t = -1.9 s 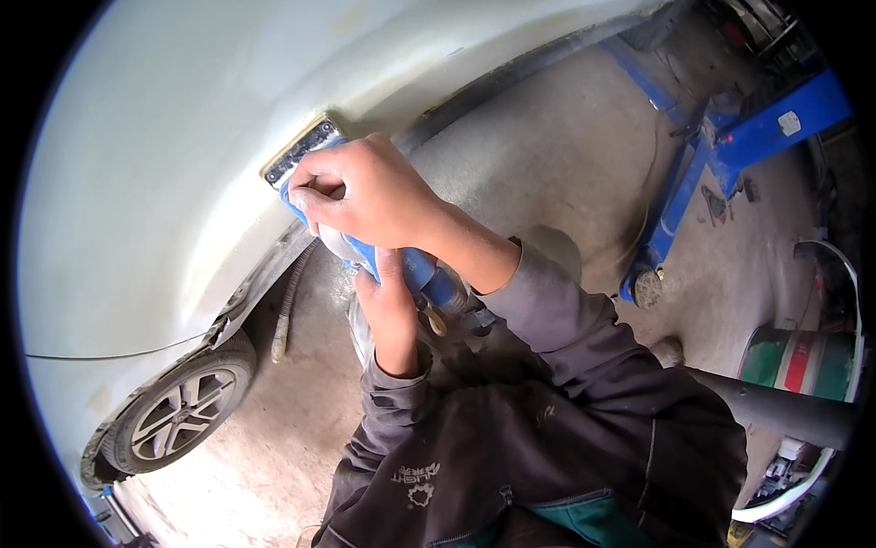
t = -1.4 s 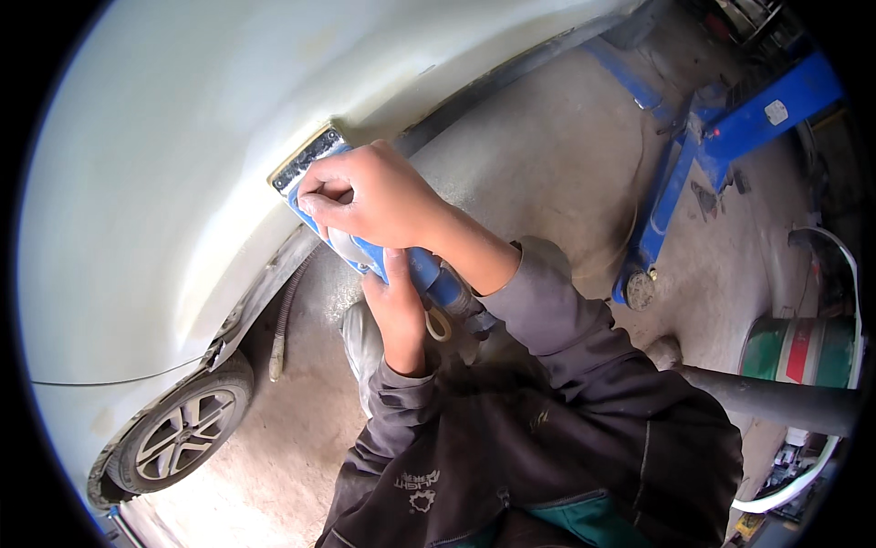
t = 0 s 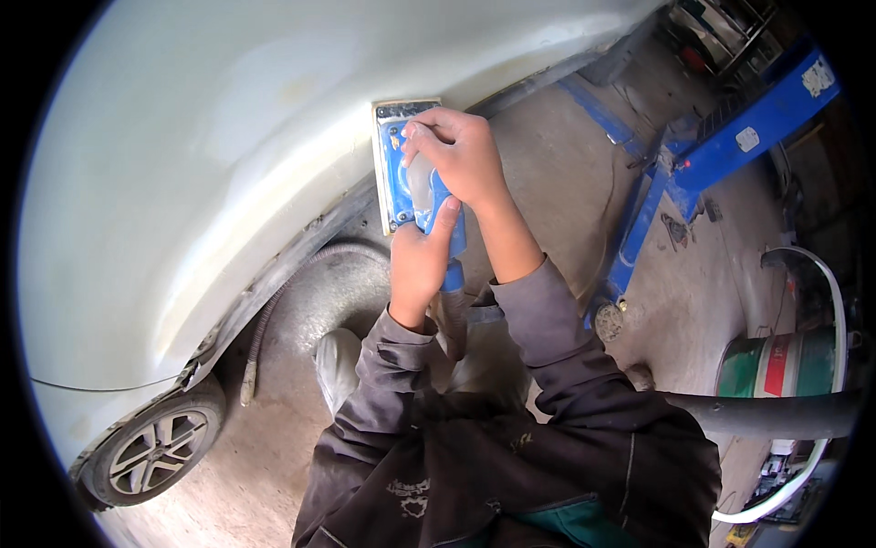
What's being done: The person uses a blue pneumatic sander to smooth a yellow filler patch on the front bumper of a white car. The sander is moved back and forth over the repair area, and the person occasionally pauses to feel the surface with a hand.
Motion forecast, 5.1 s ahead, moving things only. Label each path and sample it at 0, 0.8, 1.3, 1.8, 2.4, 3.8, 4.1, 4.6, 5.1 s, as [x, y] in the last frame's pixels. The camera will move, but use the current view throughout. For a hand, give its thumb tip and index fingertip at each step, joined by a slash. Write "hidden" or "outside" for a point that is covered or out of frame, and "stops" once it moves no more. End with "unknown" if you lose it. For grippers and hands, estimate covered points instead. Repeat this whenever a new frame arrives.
blue pneumatic sander: [416, 171] [424, 173] [337, 237] [313, 262] [221, 358] [304, 268] [233, 333] [223, 358] [311, 266]
left hand: [449, 204]/[447, 231] [460, 200]/[456, 237] [380, 266]/[391, 277] [368, 292]/[380, 301] [263, 392]/[289, 381] [356, 300]/[362, 306] [272, 375]/[296, 361] [256, 397]/[265, 365] [366, 295]/[377, 301]
right hand: [406, 135]/[403, 139] [423, 135]/[417, 139] [315, 218]/[316, 222] [291, 245]/[290, 247] [192, 386]/[192, 381] [282, 252]/[283, 258] [200, 360]/[202, 355] [192, 392]/[195, 391] [291, 249]/[290, 251]

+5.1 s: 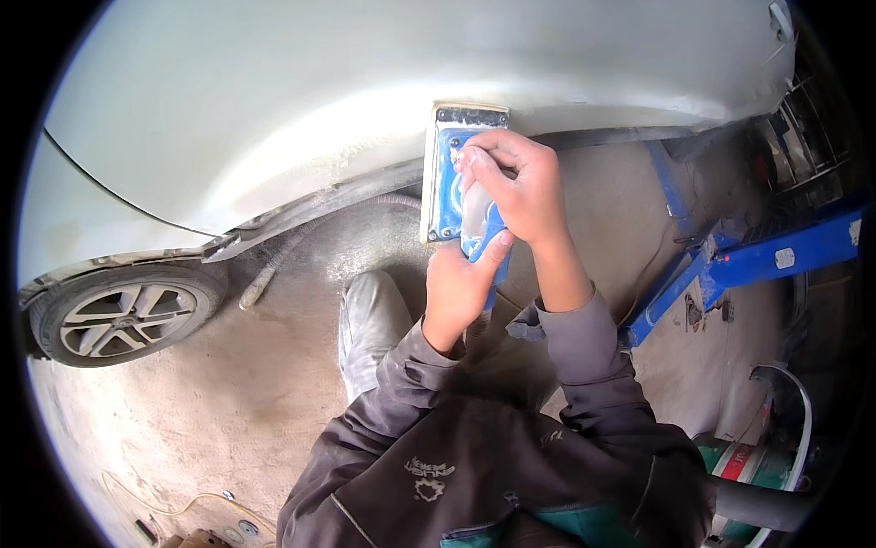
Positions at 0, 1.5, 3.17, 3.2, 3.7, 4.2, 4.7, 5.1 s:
blue pneumatic sander: [465, 182] [528, 162] [372, 199] [390, 189] [563, 166] [440, 185] [269, 242] [410, 184]
left hand: [503, 234]/[491, 248] [557, 208]/[541, 206] [385, 254]/[395, 242] [403, 247]/[410, 239] [588, 206]/[560, 233] [464, 244]/[460, 253] [276, 314]/[295, 278] [423, 241]/[431, 227]
right hand: [470, 154]/[463, 156] [538, 132]/[532, 136] [333, 196]/[336, 197] [353, 186]/[355, 187] [583, 131]/[574, 135] [427, 165]/[427, 164] [224, 283]/[236, 279] [370, 182]/[375, 183]

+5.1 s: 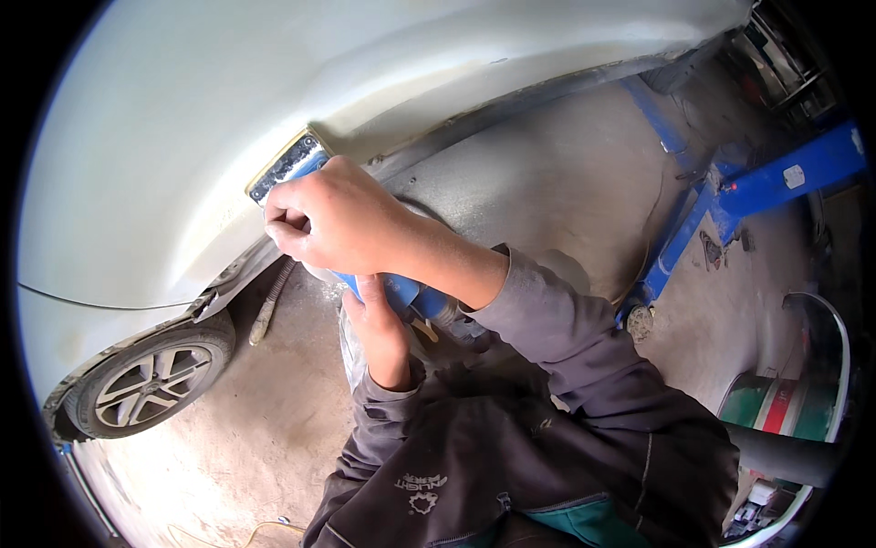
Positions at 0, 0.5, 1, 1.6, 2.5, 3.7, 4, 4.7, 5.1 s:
blue pneumatic sander: [326, 214] [501, 131] [345, 207] [270, 281] [441, 155] [454, 135] [471, 138] [238, 290] [305, 228]
left hand: [355, 266]/[372, 244] [539, 176]/[518, 211] [399, 255]/[400, 264] [309, 324]/[324, 292] [487, 200]/[476, 229] [472, 177]/[476, 197] [493, 180]/[484, 197] [260, 352]/[271, 319] [310, 290]/[320, 254]
right hand: [278, 231]/[285, 228] [507, 92]/[499, 100] [319, 192]/[321, 193] [229, 307]/[232, 303] [439, 117]/[436, 126] [435, 102]/[431, 106] [470, 98]/[462, 98] [201, 328]/[213, 323] [252, 249]/[263, 250]

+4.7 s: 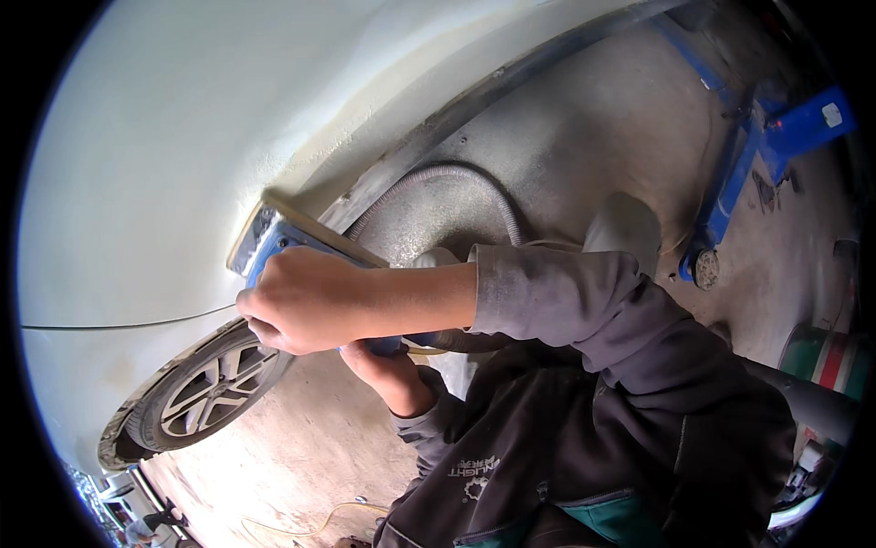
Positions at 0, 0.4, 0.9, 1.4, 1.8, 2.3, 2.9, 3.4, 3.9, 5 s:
blue pneumatic sander: [301, 277] [369, 198] [574, 65] [418, 170] [310, 277] [469, 117] [601, 86] [684, 52] [669, 64] [596, 49]
left hand: [334, 338]/[340, 301] [383, 263]/[386, 225] [611, 105]/[591, 138] [474, 218]/[475, 223] [340, 332]/[351, 290] [521, 154]/[521, 155] [626, 161]/[589, 133] [462, 86]/[402, 52] [429, 110]/[379, 68] [420, 145]/[380, 108]
right hand: [266, 323]/[279, 315] [314, 229]/[326, 228] [573, 24]/[566, 30] [381, 159]/[382, 157] [267, 323]/[274, 321] [439, 100]/[436, 96] [616, 85]/[634, 70] [726, 78]/[728, 61] [716, 105]/[739, 69] [620, 69]/[672, 29]

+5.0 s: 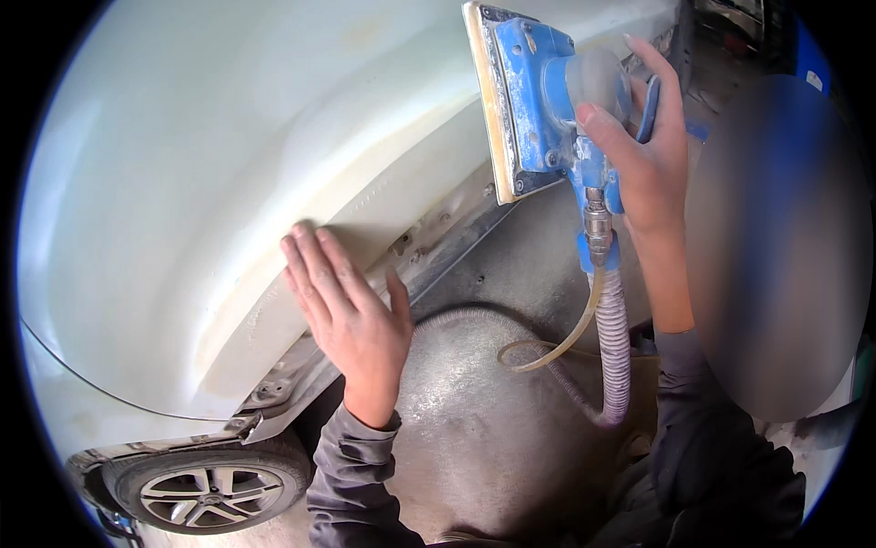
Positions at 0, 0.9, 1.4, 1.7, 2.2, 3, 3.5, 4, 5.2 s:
blue pneumatic sander: [550, 107] [460, 201] [459, 195] [493, 186] [486, 199] [494, 173] [475, 199] [312, 350] [254, 414]
left hand: [392, 276]/[334, 233] [584, 286]/[563, 238] [583, 277]/[552, 229] [599, 276]/[571, 227] [602, 285]/[570, 242] [586, 261]/[568, 231] [572, 284]/[560, 257] [423, 423]/[380, 376] [355, 459]/[326, 418]
right hand: [581, 115]/[623, 45] [465, 212]/[460, 135] [465, 211]/[459, 136] [495, 198]/[493, 130] [492, 222]/[489, 152] [498, 186]/[501, 112] [472, 211]/[479, 134] [308, 397]/[276, 337] [276, 469]/[237, 447]

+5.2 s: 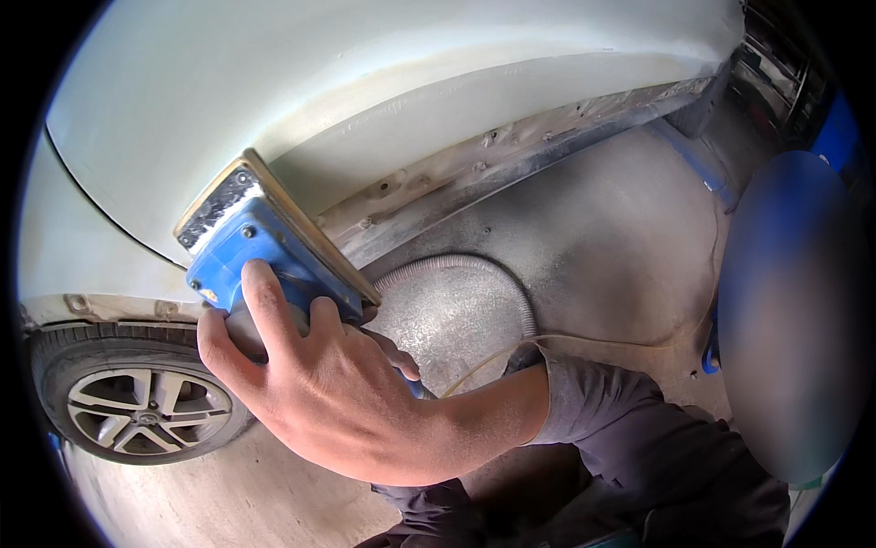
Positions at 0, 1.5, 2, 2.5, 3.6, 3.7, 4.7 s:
blue pneumatic sander: [271, 274] [550, 111] [342, 189] [528, 121] [281, 215] [356, 162] [654, 72]
left hand: [393, 354]/[361, 298] [551, 191]/[513, 166] [486, 235]/[446, 212] [537, 202]/[505, 190] [501, 247]/[450, 225] [535, 218]/[489, 200] [651, 115]/[629, 111]
right hand: [275, 362]/[233, 315] [541, 133]/[579, 104] [314, 277]/[325, 212] [519, 149]/[567, 110] [251, 346]/[245, 344] [310, 292]/[299, 288] [682, 79]/[671, 70]

